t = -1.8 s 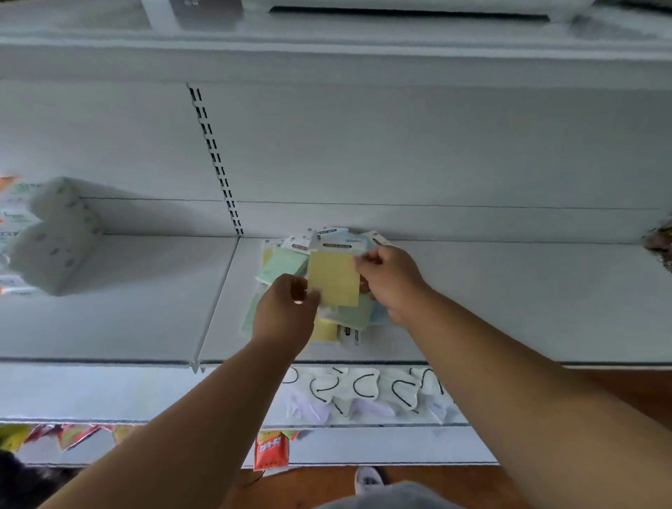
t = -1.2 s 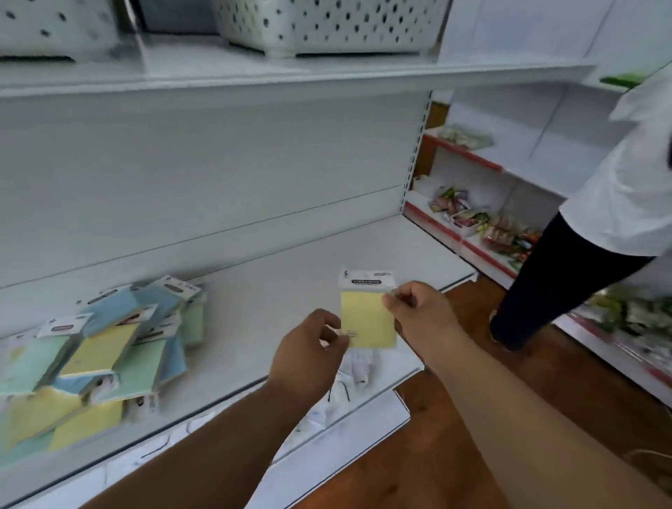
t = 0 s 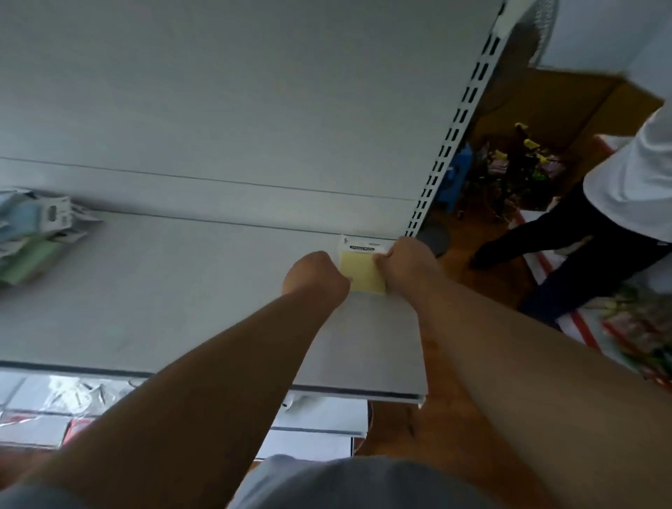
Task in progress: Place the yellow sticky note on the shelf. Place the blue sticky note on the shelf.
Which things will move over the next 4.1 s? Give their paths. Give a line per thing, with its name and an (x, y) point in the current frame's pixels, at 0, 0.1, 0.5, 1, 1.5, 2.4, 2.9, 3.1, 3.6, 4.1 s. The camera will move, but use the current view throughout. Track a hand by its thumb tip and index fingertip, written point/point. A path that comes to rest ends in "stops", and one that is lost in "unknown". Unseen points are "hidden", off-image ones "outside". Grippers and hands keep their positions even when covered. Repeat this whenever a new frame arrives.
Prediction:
yellow sticky note pack: outside outside outside outside outside (153, 295) (360, 274) (362, 261) (361, 265) (361, 268)
left hand: (339, 281)/(334, 280) (339, 279)/(330, 272) (222, 296)/(220, 289) outside outside (91, 319)/(84, 313) (321, 291)/(324, 303) (327, 278)/(329, 286) (283, 287)/(280, 277) outside
right hand: (377, 251)/(392, 258) (380, 250)/(393, 254) (251, 251)/(264, 257) outside outside (147, 294)/(186, 287) (380, 256)/(393, 250) (381, 248)/(386, 242) (315, 248)/(325, 245) outside

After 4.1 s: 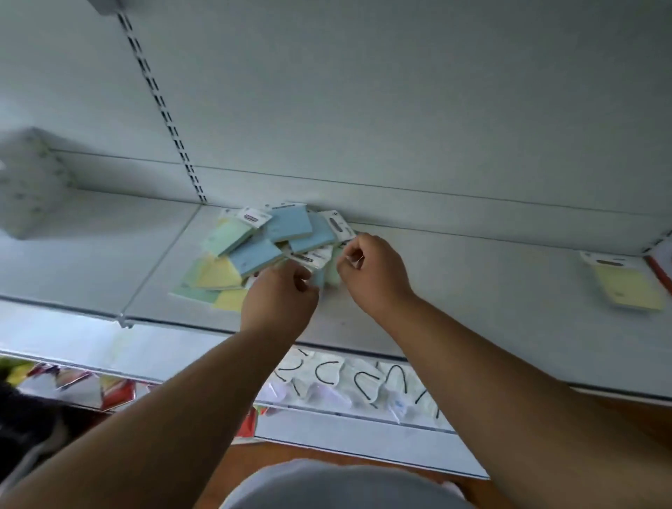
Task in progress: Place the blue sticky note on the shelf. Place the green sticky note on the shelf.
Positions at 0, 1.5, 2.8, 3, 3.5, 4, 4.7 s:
blue sticky note pack: (255, 253) (543, 263) (490, 260) (490, 260) hidden hidden hidden
blue sticky note pack: (287, 221) (287, 221) (296, 225) (329, 228) (498, 270) (513, 271) (530, 274)
left hand: (311, 285)/(308, 276) (499, 271)/(493, 255) (278, 230)/(281, 243) (307, 237)/(298, 239) (480, 278)/(472, 276) (509, 275)/(496, 273) (295, 242)/(293, 240)
right hand: (341, 259)/(347, 259) (536, 263)/(540, 266) (311, 218)/(313, 227) (340, 215)/(344, 226) (513, 257)/(521, 260) (543, 261)/(551, 256) (309, 225)/(315, 230)

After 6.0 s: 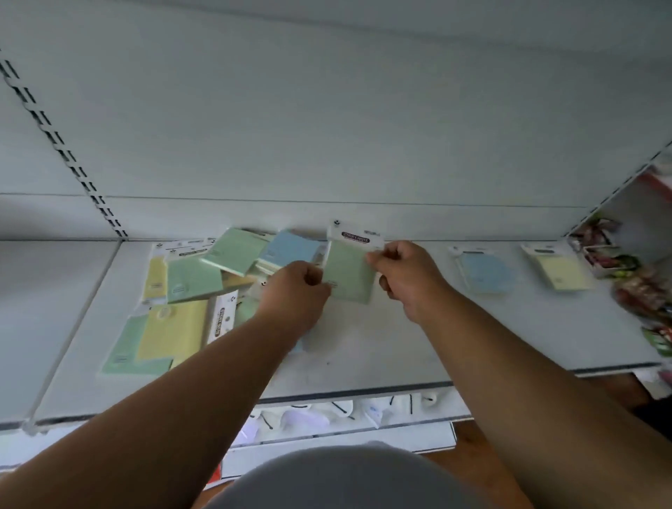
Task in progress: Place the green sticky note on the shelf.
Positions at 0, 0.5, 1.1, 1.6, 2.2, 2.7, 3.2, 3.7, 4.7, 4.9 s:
green sticky note pack: (351, 268) (410, 272) (412, 270) (412, 270) (412, 270) (412, 270) (412, 270) (412, 270) hidden hidden
blue sticky note pack: (289, 252) (289, 252) (295, 254) (302, 255) (422, 265) (496, 265) (513, 322) (520, 323) stops
green sticky note pack: (247, 311) (247, 311) (247, 311) (247, 311) (247, 311) (247, 311) (247, 311) (247, 311) (372, 301) (431, 284)
left hand: (327, 283)/(320, 286) (398, 283)/(384, 274) (287, 279)/(277, 255) (276, 254)/(275, 251) (401, 274)/(398, 261) (483, 279)/(475, 266) (496, 334)/(482, 322) (399, 340)/(388, 329) (342, 310)/(333, 293) (399, 295)/(396, 298)
right hand: (367, 256)/(378, 261) (423, 257)/(434, 251) (326, 255)/(325, 248) (319, 247)/(318, 247) (440, 250)/(442, 262) (507, 247)/(516, 240) (516, 302)/(531, 291) (408, 315)/(416, 309) (395, 287)/(391, 287) (443, 272)/(442, 269)

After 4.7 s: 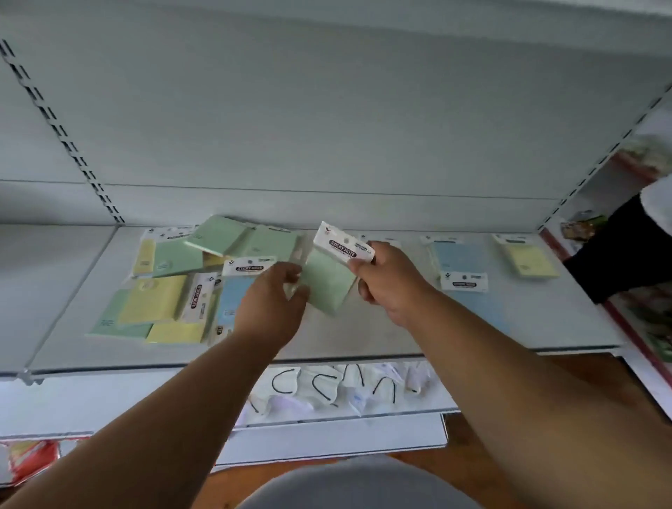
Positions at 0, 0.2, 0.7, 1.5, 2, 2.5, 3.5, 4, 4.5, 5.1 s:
green sticky note pack: (331, 275) (388, 263) (388, 253) (380, 252) hidden hidden hidden hidden hidden hidden
green sticky note pack: (269, 244) (269, 244) (269, 244) (275, 240) (324, 232) (380, 253) (377, 252) (377, 252) hidden hidden
green sticky note pack: (217, 234) (217, 234) (217, 234) (217, 234) (217, 234) (217, 234) (218, 235) (287, 239) (379, 248) (383, 257)
left hand: (304, 284)/(298, 269) (361, 274)/(358, 276) (363, 259)/(358, 259) (261, 247)/(263, 246) (298, 245)/(297, 235) (360, 261)/(358, 252) (186, 248)/(187, 251) (262, 247)/(255, 249) (365, 258)/(356, 259) (265, 290)/(249, 277)
right hand: (353, 263)/(350, 264) (402, 253)/(402, 250) (403, 241)/(404, 231) (283, 232)/(294, 244) (337, 228)/(343, 230) (391, 253)/(408, 251) (239, 246)/(234, 244) (295, 224)/(306, 238) (388, 237)/(404, 231) (318, 265)/(323, 267)

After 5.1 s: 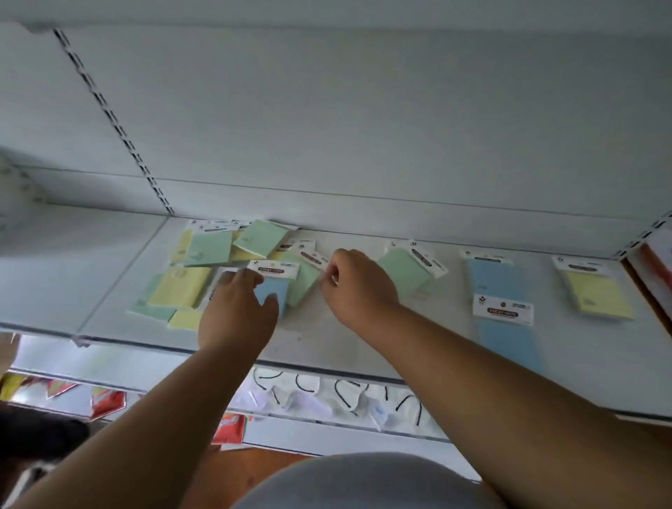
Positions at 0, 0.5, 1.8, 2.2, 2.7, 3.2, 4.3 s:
blue sticky note pack: (273, 288) (276, 295) (517, 342) stops
green sticky note pack: (301, 275) (301, 275) (301, 275) (295, 275) (318, 259) (400, 266) (401, 259)
left hand: (272, 292)/(260, 277) (254, 305)/(248, 286) (457, 342)/(439, 317) (283, 289)/(273, 267) (294, 285)/(296, 260) (372, 269)/(375, 255) (223, 241)/(232, 228)
right hand: (327, 272)/(332, 275) (288, 283)/(302, 290) (461, 305)/(477, 310) (313, 285)/(319, 285) (326, 248)/(353, 240) (419, 265)/(432, 272) (261, 232)/(267, 235)

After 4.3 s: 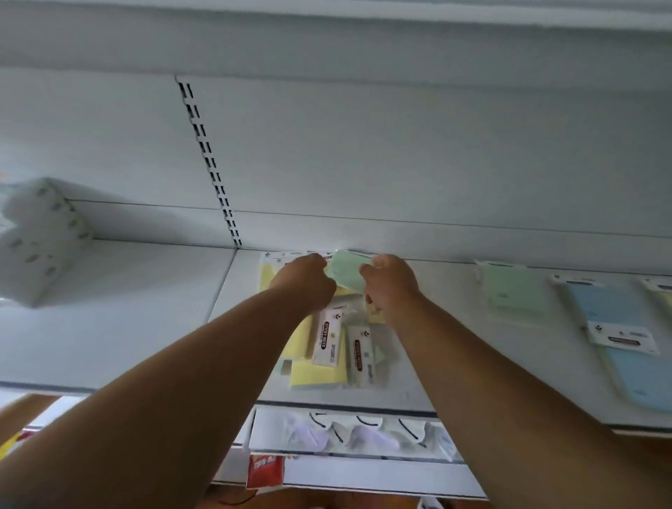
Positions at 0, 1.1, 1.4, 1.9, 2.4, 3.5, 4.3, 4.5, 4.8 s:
green sticky note pack: (349, 269) (517, 364) (528, 377) stops
yellow sticky note pack: (301, 337) (301, 337) (301, 337) (301, 337) (289, 339) outside outside outside outside
left hand: (325, 278)/(325, 262) (489, 376)/(478, 362) (502, 384)/(497, 374) (401, 364)/(395, 372) (277, 348)/(265, 324) outside outside/(667, 309) outside/(669, 317) (566, 323)/(554, 321)
right hand: (362, 267)/(362, 268) (527, 342)/(544, 356) (540, 354)/(567, 347) (421, 354)/(429, 355) (311, 330)/(325, 341) outside outside outside (585, 285)/(587, 288)

